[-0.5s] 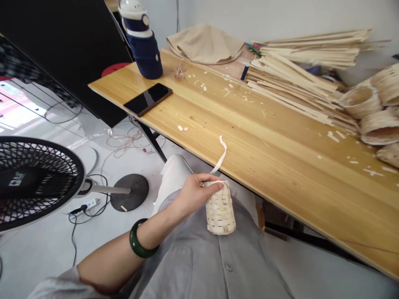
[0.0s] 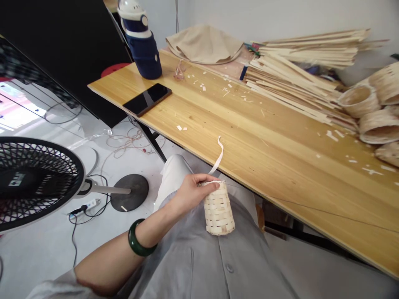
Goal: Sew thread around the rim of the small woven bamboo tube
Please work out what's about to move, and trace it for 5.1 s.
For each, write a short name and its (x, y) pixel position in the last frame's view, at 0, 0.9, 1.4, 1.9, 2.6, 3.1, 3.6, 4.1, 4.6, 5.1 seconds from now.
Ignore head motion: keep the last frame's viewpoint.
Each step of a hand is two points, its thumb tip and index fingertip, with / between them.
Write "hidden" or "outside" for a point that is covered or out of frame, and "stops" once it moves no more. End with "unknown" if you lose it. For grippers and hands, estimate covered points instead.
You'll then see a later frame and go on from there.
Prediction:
needle with brown thread: hidden (235, 199) (232, 219) (234, 196) stops
left hand: (221, 184)/(222, 185) (225, 189)/(223, 189) (229, 193)/(228, 194) (231, 195)/(236, 192) (222, 193)/(234, 188) (222, 183)/(229, 184) (223, 180)/(233, 187) (221, 184)/(235, 189) (224, 185)/(232, 190) (225, 191)/(232, 193)

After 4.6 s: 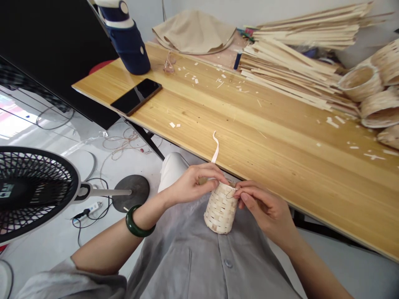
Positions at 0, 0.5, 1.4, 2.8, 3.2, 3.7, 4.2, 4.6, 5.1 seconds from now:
needle with brown thread: (231, 194) (231, 195) (233, 193) (242, 181) (247, 185) (231, 186) stops
left hand: (221, 182)/(230, 187) (223, 188)/(230, 189) (229, 185)/(236, 187) (227, 183)/(225, 187) (230, 184)/(227, 187) (229, 184)/(228, 187) (227, 186)/(231, 185) (225, 184)/(228, 184) (221, 189)/(226, 189)
right hand: (243, 195)/(235, 199) (243, 196)/(234, 198) (244, 193)/(237, 200) (255, 191)/(245, 181) (256, 190)/(250, 189) (232, 186)/(229, 189) (229, 185)/(230, 189) stops

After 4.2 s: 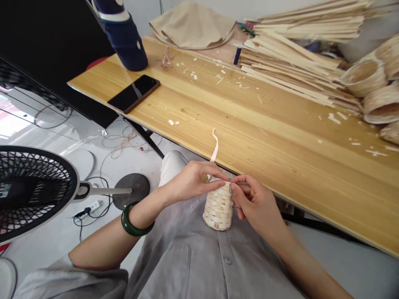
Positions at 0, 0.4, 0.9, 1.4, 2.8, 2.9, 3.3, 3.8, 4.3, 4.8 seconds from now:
needle with brown thread: (230, 184) (229, 184) (229, 184) (229, 185) (237, 183) (236, 184) (234, 190) stops
left hand: (227, 184)/(231, 183) (225, 183)/(228, 182) (221, 188)/(226, 188) (229, 184)/(228, 185) (228, 193)/(229, 190) (228, 194)/(230, 191) (230, 194)/(230, 191) stops
right hand: (229, 183)/(230, 187) (228, 182)/(230, 186) (228, 182)/(230, 187) (229, 183)/(231, 188) (246, 183)/(238, 185) (244, 185)/(236, 187) (241, 187)/(234, 192) (241, 185)/(236, 194) (237, 182)/(234, 193) (239, 184)/(236, 195)

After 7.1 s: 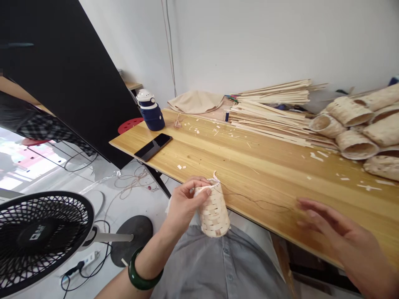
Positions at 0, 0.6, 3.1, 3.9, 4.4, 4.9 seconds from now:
small woven bamboo tube: (213, 212) (228, 235) (244, 247) (243, 261) stops
needle with brown thread: (259, 202) (235, 202) hidden (305, 233) stops
thin pale rim strip: (215, 176) (216, 181) (213, 187) stops
left hand: (211, 188)/(210, 190) (236, 211)/(237, 210) (243, 220)/(237, 221) (233, 234)/(243, 225) (228, 221)/(237, 219) (231, 226)/(236, 226)
right hand: (305, 209)/(298, 204) (242, 212)/(234, 208) unknown

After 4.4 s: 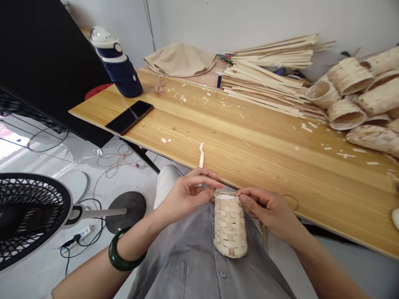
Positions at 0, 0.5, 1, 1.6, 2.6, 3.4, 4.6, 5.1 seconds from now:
small woven bamboo tube: (229, 225) (230, 226) (229, 227) (231, 229) (232, 231) stops
thin pale rim strip: (201, 157) (203, 159) (200, 160) (197, 165) (197, 169) stops
left hand: (217, 193)/(226, 191) (219, 197)/(224, 197) (218, 199)/(224, 198) (227, 197)/(223, 198) (240, 205)/(237, 205) (237, 203)/(241, 200) (232, 206)/(237, 206) (239, 201)/(241, 205)
right hand: (237, 195)/(233, 204) (238, 196)/(234, 205) (238, 198)/(234, 205) (239, 200)/(234, 207) (244, 204)/(237, 209) (241, 203)/(240, 213) (242, 203)/(242, 213) (242, 205)/(243, 215)

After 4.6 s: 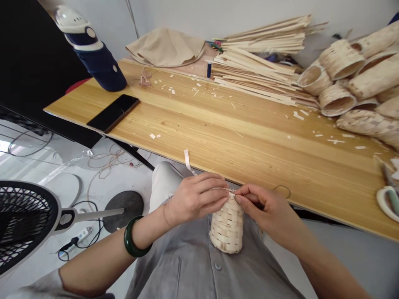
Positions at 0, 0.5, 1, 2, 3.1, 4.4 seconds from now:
small woven bamboo tube: (227, 224) (226, 225) (227, 225) (228, 228) (230, 231) (191, 181)
needle with brown thread: (283, 189) (283, 188) (283, 189) (237, 202) (240, 209) (244, 171)
thin pale rim strip: (188, 162) (188, 164) (188, 164) (188, 166) (189, 166) (179, 161)
left hand: (226, 199)/(230, 199) (232, 194)/(234, 197) (235, 200)/(233, 199) (235, 203)/(233, 202) (238, 208)/(237, 207) (191, 160)/(190, 164)
right hand: (235, 196)/(235, 205) (235, 198)/(237, 208) (237, 197)/(237, 203) (243, 194)/(236, 200) (240, 201)/(239, 210) (307, 195)/(292, 189)

